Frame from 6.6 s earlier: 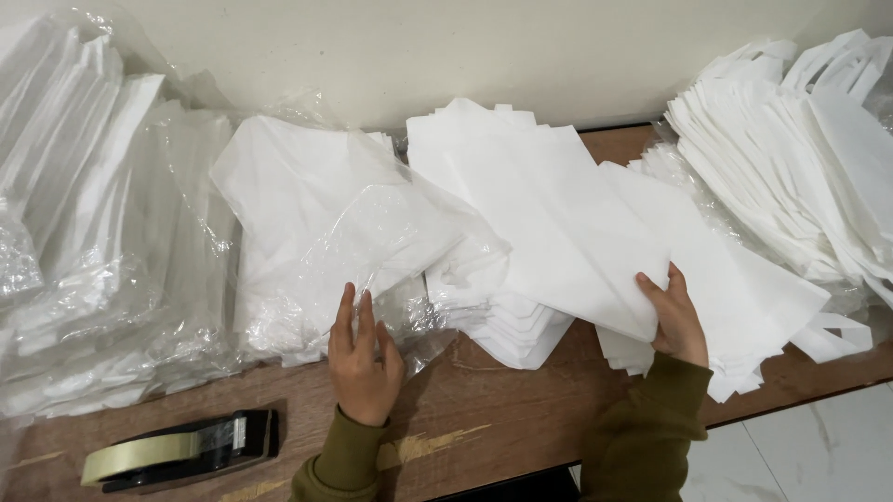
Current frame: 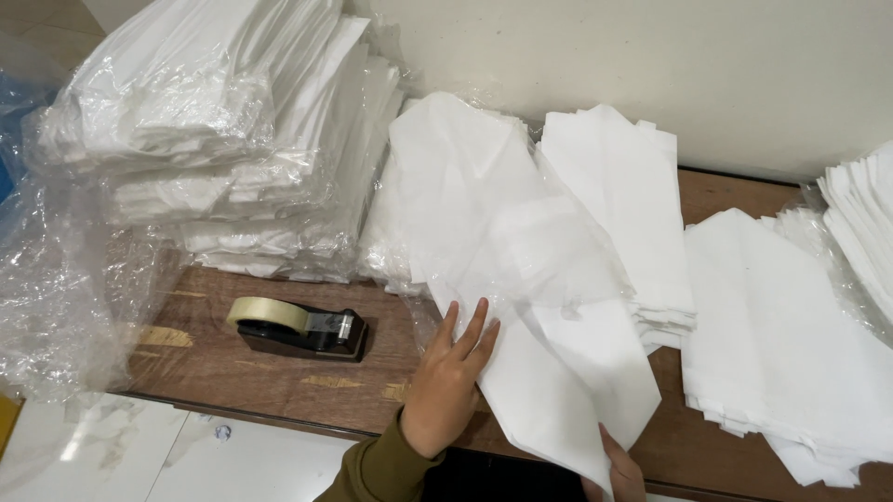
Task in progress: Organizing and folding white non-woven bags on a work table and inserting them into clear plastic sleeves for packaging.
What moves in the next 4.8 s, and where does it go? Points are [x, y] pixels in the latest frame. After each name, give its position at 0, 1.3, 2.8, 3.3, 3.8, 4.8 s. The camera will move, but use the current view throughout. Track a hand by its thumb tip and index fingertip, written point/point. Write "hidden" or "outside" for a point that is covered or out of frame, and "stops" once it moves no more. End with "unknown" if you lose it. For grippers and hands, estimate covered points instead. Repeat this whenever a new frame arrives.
white non-woven bag: [541, 342] [467, 213] [459, 193] [455, 179] [458, 164] [465, 171]
white non-woven bag: [617, 209] [617, 209] [617, 209] [617, 209] [617, 209] [692, 249]
clear plastic sleeve: [495, 216] [484, 227] [478, 222] [475, 212] [478, 194] [475, 208]
left hand: [461, 368]/[497, 320] [459, 396]/[511, 342] [455, 394]/[501, 341] [453, 376]/[497, 331] [438, 356]/[490, 307] [442, 343]/[474, 303]
right hand: [599, 420]/[586, 397] [509, 281]/[546, 262] [512, 300]/[523, 260] [481, 281]/[505, 261] [462, 255]/[487, 235] [767, 311]/[804, 325]

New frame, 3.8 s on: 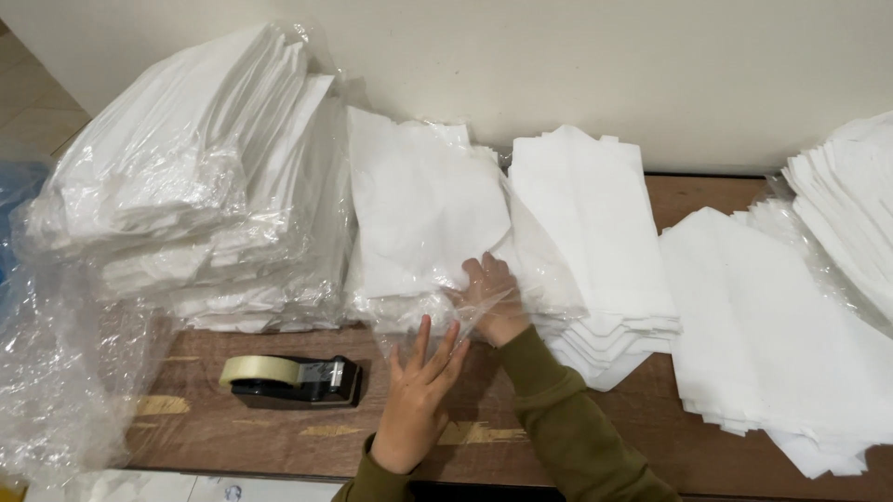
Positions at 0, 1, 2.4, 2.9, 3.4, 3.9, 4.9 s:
white non-woven bag: [593, 223] [665, 256] hidden hidden [560, 396] [495, 321] [450, 242]
clear plastic sleeve: [449, 230] [445, 245] [452, 238] [452, 247] [454, 245] [458, 255] [440, 258]
left hand: [427, 393]/[469, 340] [429, 379]/[453, 337] [427, 308]/[476, 268] [402, 339]/[470, 279] [411, 368]/[486, 305] [411, 384]/[498, 330] [400, 395]/[468, 323]
right hand: [442, 289]/[466, 266] [742, 309]/[780, 319] unknown

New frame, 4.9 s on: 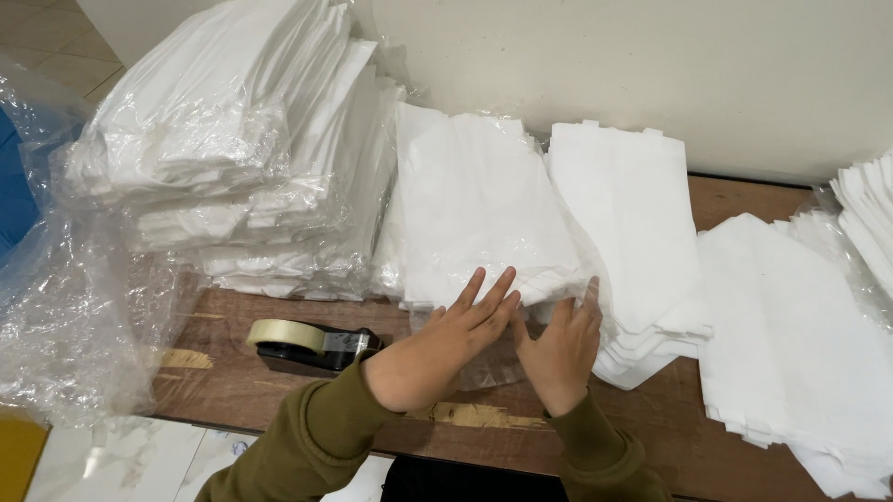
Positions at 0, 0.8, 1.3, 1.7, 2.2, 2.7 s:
white non-woven bag: [495, 216] [491, 209] [466, 196] [468, 183] [486, 196] [486, 196]
clear plastic sleeve: [491, 230] [494, 232] [479, 223] [486, 208] [499, 215] [492, 212]
left hand: [438, 364]/[515, 298] [435, 358]/[513, 297] [451, 370]/[532, 328] [445, 346]/[522, 300] [454, 331]/[491, 306] [454, 327]/[474, 309]
right hand: [512, 308]/[568, 292] [512, 314]/[507, 286] [549, 259]/[516, 240] [528, 251]/[495, 234] [663, 321]/[658, 317] [689, 320]/[711, 313]

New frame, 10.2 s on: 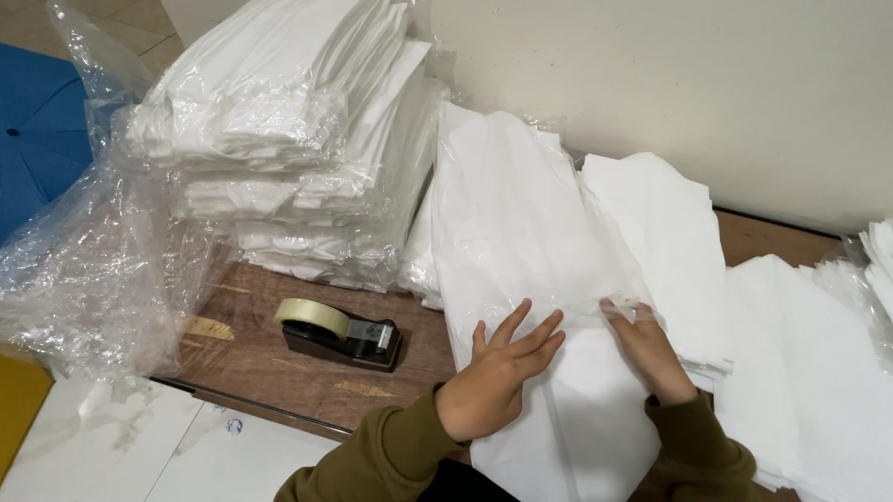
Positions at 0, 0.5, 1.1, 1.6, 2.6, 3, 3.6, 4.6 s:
white non-woven bag: [555, 370] [551, 366] [537, 360] [537, 361] [538, 356] [537, 346] [534, 334] [515, 268]
right hand: [601, 301]/[610, 303] [587, 309]/[610, 289] [574, 284]/[572, 275] [583, 309]/[579, 301] [578, 265]/[577, 272] [574, 250]/[575, 227] [530, 242]/[521, 220] [494, 195]/[513, 185]

